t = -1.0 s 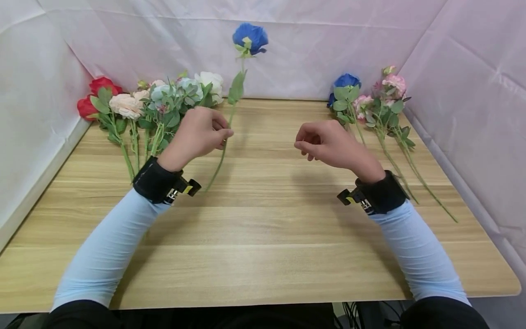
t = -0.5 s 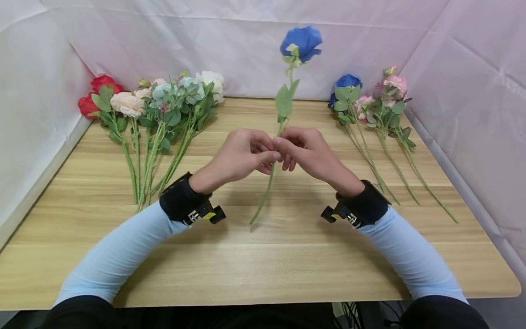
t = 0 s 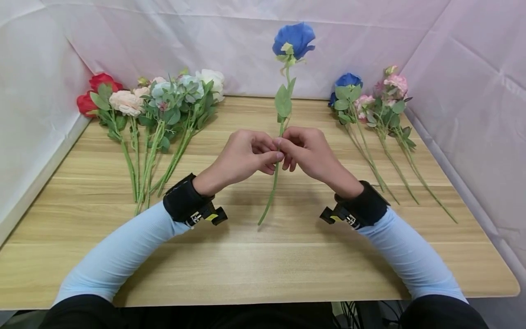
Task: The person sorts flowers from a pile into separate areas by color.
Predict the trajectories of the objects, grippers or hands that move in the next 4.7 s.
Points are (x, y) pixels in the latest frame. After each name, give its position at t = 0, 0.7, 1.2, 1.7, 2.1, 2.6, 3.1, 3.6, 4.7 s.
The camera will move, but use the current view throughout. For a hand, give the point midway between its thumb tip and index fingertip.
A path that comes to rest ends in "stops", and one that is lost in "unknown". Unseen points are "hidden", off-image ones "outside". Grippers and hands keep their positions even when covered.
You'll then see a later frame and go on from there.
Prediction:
dark blue rose: (284, 110) (339, 100) (347, 107) (344, 119) (343, 129) (343, 132) (328, 111) stops
left hand: (282, 155) (265, 143) (261, 141) (260, 142) (260, 143) (260, 143) (258, 145) (260, 152) (170, 121)
right hand: (275, 145) (337, 125) (359, 129) (356, 140) (361, 149) (361, 150) (347, 140) (308, 142) (304, 147)

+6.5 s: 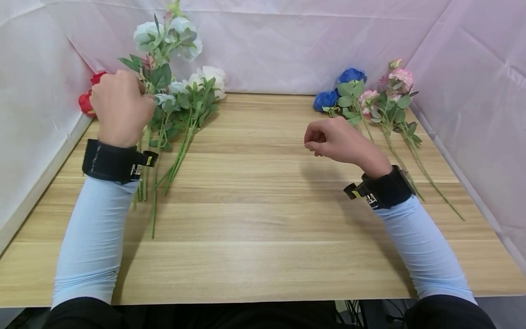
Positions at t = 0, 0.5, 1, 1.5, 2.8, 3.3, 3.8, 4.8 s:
pale blue flower spray: (155, 82) (201, 96) (243, 103) (258, 111) (313, 102) (316, 114) (314, 119) (310, 111)
left hand: (132, 99) (195, 107) (242, 123) (263, 133) (228, 114) (232, 123) (234, 127) (241, 134)
right hand: (307, 146) (305, 147) (276, 160) (258, 168) (313, 137) (324, 142) (322, 147) (312, 130)

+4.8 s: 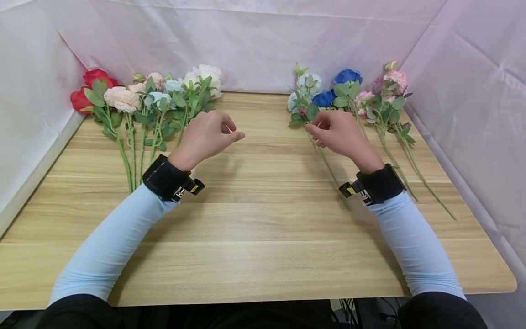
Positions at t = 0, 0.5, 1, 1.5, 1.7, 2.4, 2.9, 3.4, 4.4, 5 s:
pale blue flower spray: (159, 122) (159, 122) (159, 122) (159, 122) (163, 119) (156, 116) (145, 100) (154, 95) (251, 124) (256, 124)
left hand: (238, 134) (202, 119) (153, 130) (153, 133) (152, 133) (149, 133) (135, 110) (149, 103) (249, 135) (257, 133)
right hand: (309, 130) (300, 136) (301, 136) (300, 137) (299, 138) (298, 140) (298, 140) (299, 140) (256, 162) (255, 168)

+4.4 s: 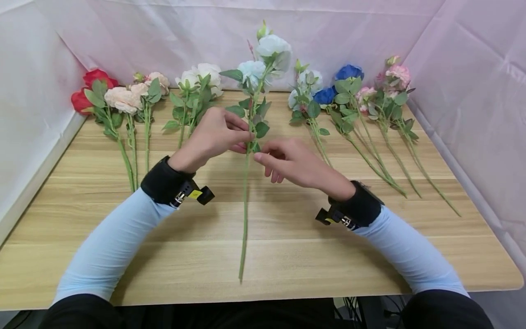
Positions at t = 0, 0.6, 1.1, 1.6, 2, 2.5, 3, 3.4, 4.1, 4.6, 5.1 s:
pale blue flower spray: (251, 123) (255, 123) (259, 114) (307, 98) (327, 93) (334, 100) (324, 109) (317, 115) (306, 118) (302, 121) (299, 127)
left hand: (250, 134) (258, 131) (260, 125) (252, 122) stops
right hand: (257, 160) (256, 167) (263, 161) (312, 128) (341, 123) (349, 117) (341, 123) (341, 132) (321, 134) (319, 139) (317, 146)

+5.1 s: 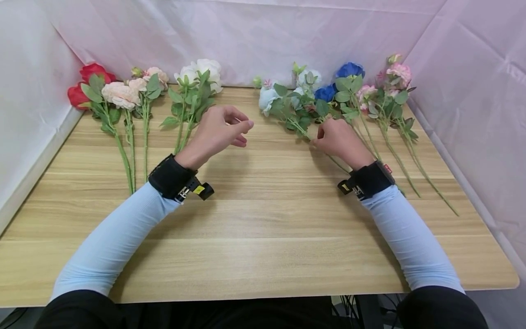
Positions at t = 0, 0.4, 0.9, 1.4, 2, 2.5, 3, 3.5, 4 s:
white rose: (195, 100) (195, 100) (195, 100) (195, 100) (195, 100) (193, 100) (186, 85) (208, 94) (262, 104)
left hand: (250, 122) (251, 123) (250, 124) (244, 136) (182, 129) (173, 127) (176, 114) (206, 124) (254, 143)
right hand: (317, 145) (319, 147) (319, 145) (314, 126) (312, 128) (310, 130) (307, 133) (305, 133) (280, 139)

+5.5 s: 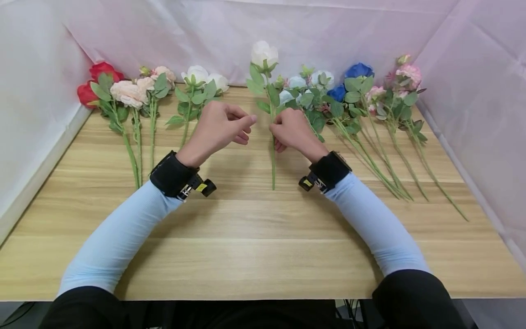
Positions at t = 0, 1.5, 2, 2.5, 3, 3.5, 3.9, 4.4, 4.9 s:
white rose: (270, 104) (269, 117) (275, 122) stops
white rose: (190, 107) (190, 107) (190, 107) (190, 107) (190, 107) (190, 107) (190, 104) (179, 90) (198, 93)
left hand: (254, 120) (255, 125) (257, 131) (258, 136) (208, 129) (179, 130) (177, 129) (161, 115) (186, 120)
right hand: (275, 133) (274, 126) (291, 122) (305, 129) (302, 130) stops

